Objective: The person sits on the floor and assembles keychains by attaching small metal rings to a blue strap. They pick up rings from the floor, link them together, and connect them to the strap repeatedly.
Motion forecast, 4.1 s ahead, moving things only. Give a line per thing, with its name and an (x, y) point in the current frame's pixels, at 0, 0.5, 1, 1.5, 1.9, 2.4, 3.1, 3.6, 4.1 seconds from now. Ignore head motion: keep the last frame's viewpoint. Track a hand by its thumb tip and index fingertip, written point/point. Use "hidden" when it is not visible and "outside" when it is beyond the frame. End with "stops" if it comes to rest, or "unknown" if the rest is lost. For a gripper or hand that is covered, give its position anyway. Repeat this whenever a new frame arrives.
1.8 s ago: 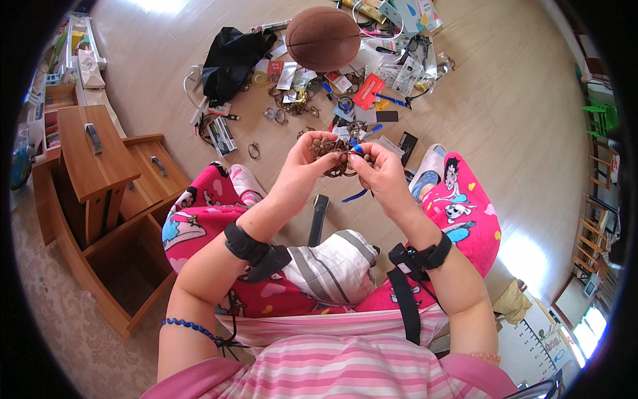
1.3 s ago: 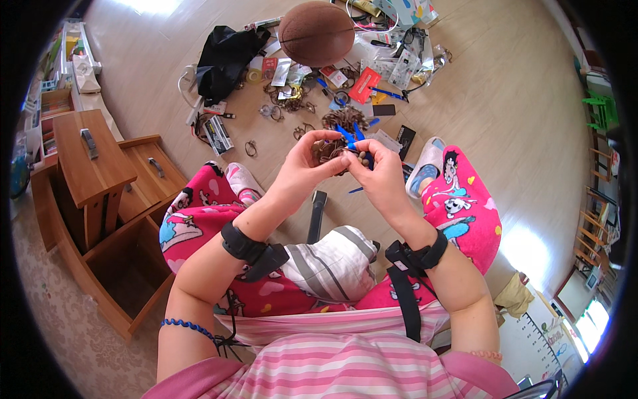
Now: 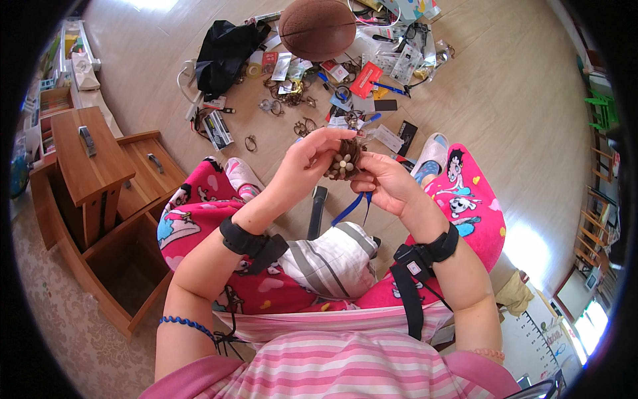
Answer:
blue ribbon strung with brown hair ties: (349, 165) (351, 164) (344, 157) (342, 144) (342, 163) (352, 151) (354, 148) (350, 148) (354, 143)
bunch of brown knotted hair ties: hidden hidden hidden hidden hidden hidden (299, 107) (314, 113) (305, 119)
left hand: (329, 157)/(350, 135) (337, 167)/(356, 137) (336, 161)/(337, 131) (310, 138)/(310, 130) (327, 169)/(332, 155) (253, 138)/(249, 137) (299, 115)/(296, 108) (310, 112)/(312, 103) (303, 117)/(301, 120)
right hand: (355, 156)/(348, 156) (355, 157)/(347, 158) (356, 152)/(350, 155) (358, 159)/(359, 145) (353, 166)/(356, 177) (359, 181)/(362, 191) (356, 178)/(360, 187) (358, 182)/(363, 192) (356, 169)/(358, 179)

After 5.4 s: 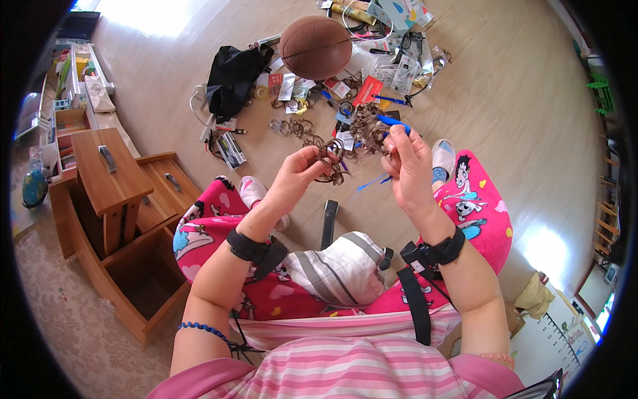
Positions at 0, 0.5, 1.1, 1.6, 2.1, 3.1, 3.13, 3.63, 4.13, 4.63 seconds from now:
blue ribbon strung with brown hair ties: (377, 127) (359, 142) (371, 128) (353, 133) (358, 146) (349, 156) (350, 155) (382, 123) (365, 129) (375, 121)
bunch of brown knotted hair ties: (328, 160) (341, 161) (342, 159) (336, 155) (329, 155) (321, 147) (322, 147) (338, 143) (340, 146) (335, 144)
left hand: (328, 160)/(332, 159) (328, 151)/(336, 153) (335, 155)/(343, 154) (337, 154)/(337, 146) (338, 153)/(327, 142) (326, 143)/(321, 141) (326, 142)/(320, 140) (340, 151)/(338, 141) (338, 150)/(342, 148) (335, 146)/(340, 145)
right hand: (394, 130)/(389, 135) (361, 154)/(359, 158) (374, 140)/(373, 143) (363, 148)/(355, 146) (351, 165)/(347, 159) (340, 163)/(339, 161) (341, 163)/(342, 161) (361, 149)/(375, 153) (358, 148)/(365, 138) (372, 138)/(375, 125)

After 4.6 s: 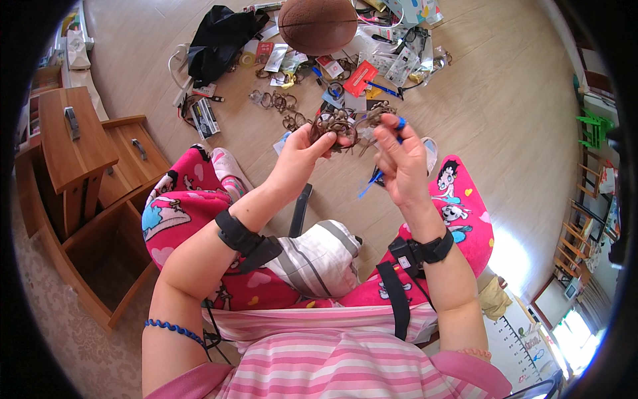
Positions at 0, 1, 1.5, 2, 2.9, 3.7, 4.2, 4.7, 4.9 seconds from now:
blue ribbon strung with brown hair ties: (384, 116) (361, 126) (374, 115) (354, 124) (359, 133) (360, 136) (361, 122) (365, 136) (365, 123)
bunch of brown knotted hair ties: (335, 131) (351, 141) (368, 144) (356, 159) (358, 152) (352, 150) (324, 131) (342, 144) (343, 148)
left hand: (335, 133)/(340, 132) (344, 148)/(351, 138) (323, 137)/(338, 127) (340, 156)/(343, 146) (354, 165)/(357, 151) (348, 156)/(355, 151) (317, 117)/(327, 129) (332, 145)/(352, 134) (337, 150)/(354, 137)
right hand: (379, 133)/(382, 119) (358, 149)/(356, 138) (380, 135)/(378, 126) (354, 156)/(353, 137) (360, 147)/(362, 148) (352, 153)/(356, 152) (367, 146)/(366, 155) (359, 150)/(352, 147) (360, 151)/(355, 149)

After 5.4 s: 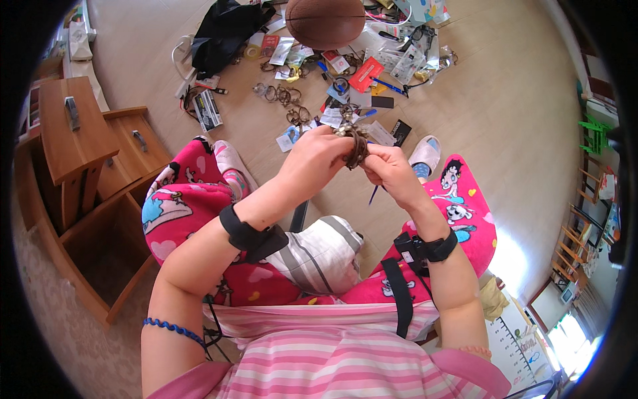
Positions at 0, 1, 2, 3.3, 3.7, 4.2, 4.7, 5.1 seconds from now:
blue ribbon strung with brown hair ties: (359, 138) (351, 131) (365, 147) (368, 152) (358, 149) (362, 150) stops
bunch of brown hair ties: (298, 116) (298, 116) (296, 119) (299, 143) (304, 143) (308, 151) (316, 147) (303, 150)
left hand: (342, 158)/(348, 149) (354, 167)/(357, 160) (291, 116)/(290, 112) (295, 139)/(298, 134) (302, 139)/(302, 130) (308, 151)/(308, 143) (314, 145)/(315, 138) (310, 151)/(305, 148)
right hand: (363, 159)/(359, 166) (359, 167)/(354, 149) (377, 197)/(381, 197) (367, 194)/(369, 191) (365, 195)/(367, 192) (364, 196)/(365, 193) (362, 198)/(365, 195) (365, 182)/(367, 186)

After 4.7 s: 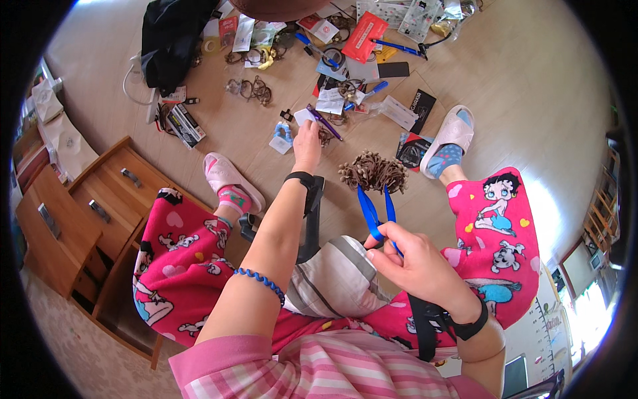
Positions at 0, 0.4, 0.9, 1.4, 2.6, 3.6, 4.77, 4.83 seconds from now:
blue ribbon strung with brown hair ties: (373, 180) (374, 185) (383, 199) (388, 174) (352, 199) (378, 231) (389, 220) (390, 221)
bunch of brown hair ties: (322, 135) (306, 146) (302, 182) (322, 197) hidden hidden hidden hidden
left hand: (317, 136)/(317, 128) (311, 150)/(304, 146) (314, 204)/(313, 191) (342, 225)/(344, 199) (306, 239)/(295, 238) (327, 131)/(318, 126) (367, 109)/(367, 101) (367, 110)/(367, 103)
right hand: (373, 256)/(377, 246) (376, 231)/(380, 229) (351, 238)/(354, 221) (351, 216)/(352, 199) (372, 187)/(365, 190) (369, 276)/(374, 272) (384, 294)/(389, 291) (384, 295)/(389, 292)

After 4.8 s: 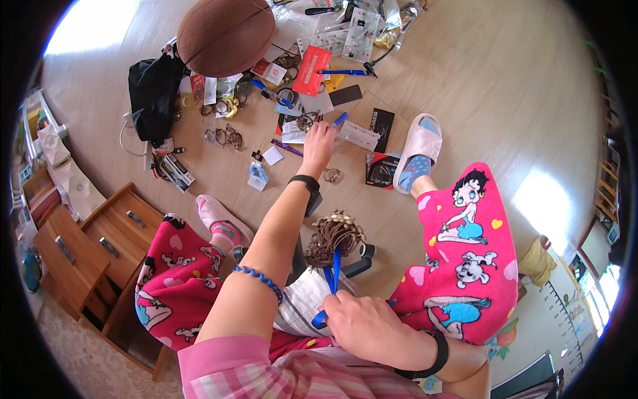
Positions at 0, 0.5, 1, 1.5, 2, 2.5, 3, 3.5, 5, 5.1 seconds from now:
blue ribbon strung with brown hair ties: (335, 244) (325, 256) (331, 251) (320, 246) (319, 248) (332, 245) (329, 244) (335, 201) (276, 263) (280, 262)
small bunch of brown hair ties: (307, 121) (307, 121) (307, 121) (304, 118) (304, 134) (297, 68) (287, 76) (246, 132) (252, 249) (254, 249)
small clear plastic bag: (293, 133) (319, 171) (345, 180) (341, 179) (341, 179) (341, 179) (341, 179) hidden hidden hidden
left hand: (332, 138)/(330, 132) (314, 187)/(312, 174) (328, 196)/(341, 171) (304, 120)/(299, 111) (301, 138)/(301, 132) (295, 72)/(295, 65) (289, 81)/(282, 74) (252, 142)/(242, 116) (238, 259)/(230, 234) (240, 262)/(231, 239)
right hand: (335, 314)/(340, 312) (326, 319)/(332, 314) (326, 322)/(332, 315) (328, 316)/(333, 310) (326, 314)/(334, 310) (330, 317)/(335, 312) (330, 313)/(334, 308) (321, 244)/(329, 242) (251, 266)/(256, 256) (253, 263)/(258, 253)

